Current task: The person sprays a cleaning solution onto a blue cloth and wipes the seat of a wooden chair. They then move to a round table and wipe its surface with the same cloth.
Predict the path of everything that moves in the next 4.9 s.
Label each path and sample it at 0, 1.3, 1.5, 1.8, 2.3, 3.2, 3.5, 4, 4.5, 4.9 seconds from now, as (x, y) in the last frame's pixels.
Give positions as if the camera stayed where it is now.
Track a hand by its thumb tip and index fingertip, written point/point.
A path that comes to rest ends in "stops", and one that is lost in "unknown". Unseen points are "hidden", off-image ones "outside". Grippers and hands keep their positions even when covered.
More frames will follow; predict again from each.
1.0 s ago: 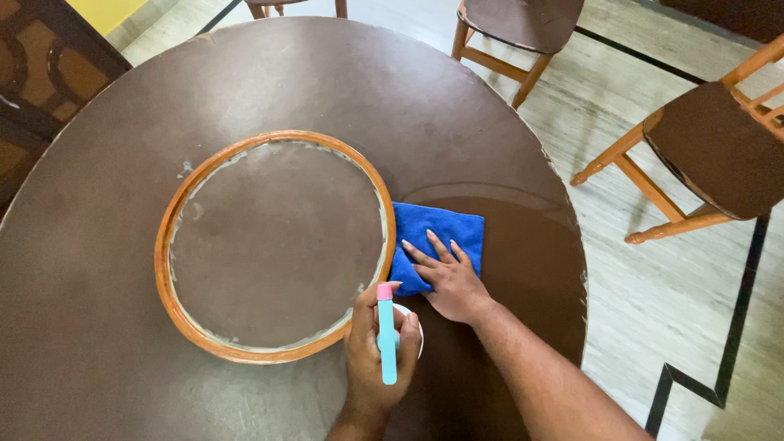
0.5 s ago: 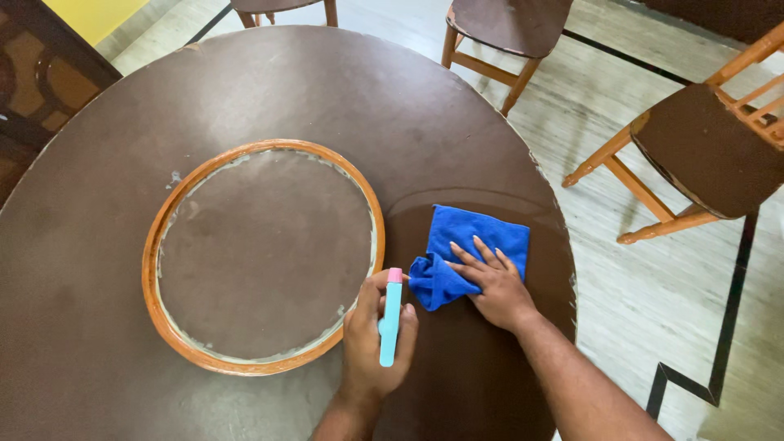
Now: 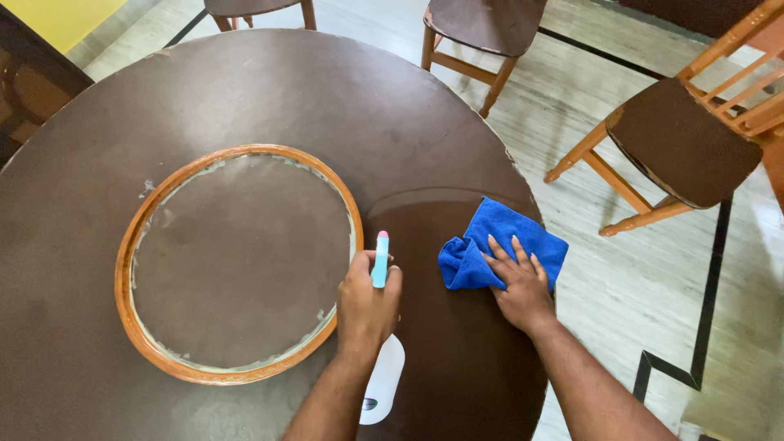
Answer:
blue cloth: (503, 249) (503, 253) (504, 253) (504, 250) (500, 250) (487, 226) (470, 214) (421, 200) (380, 200) (361, 212)
white spray bottle with turquoise trigger: (381, 341) (412, 345) (397, 347) (392, 344) (393, 307) (358, 282) (354, 284) (335, 276) (324, 271) (325, 270)
left hand: (391, 273)/(387, 268) (433, 269)/(422, 260) (410, 271)/(400, 272) (401, 274)/(394, 268) (402, 256)/(399, 241) (364, 261)/(351, 233) (359, 263)/(346, 232) (340, 256)/(325, 227) (329, 254)/(316, 225) (329, 252)/(315, 223)
right hand: (489, 285)/(480, 253) (485, 289)/(477, 255) (484, 287)/(477, 254) (484, 286)/(478, 253) (481, 288)/(474, 253) (466, 259)/(461, 226) (451, 249)/(445, 215) (406, 240)/(392, 205) (368, 246)/(346, 212) (360, 259)/(337, 239)

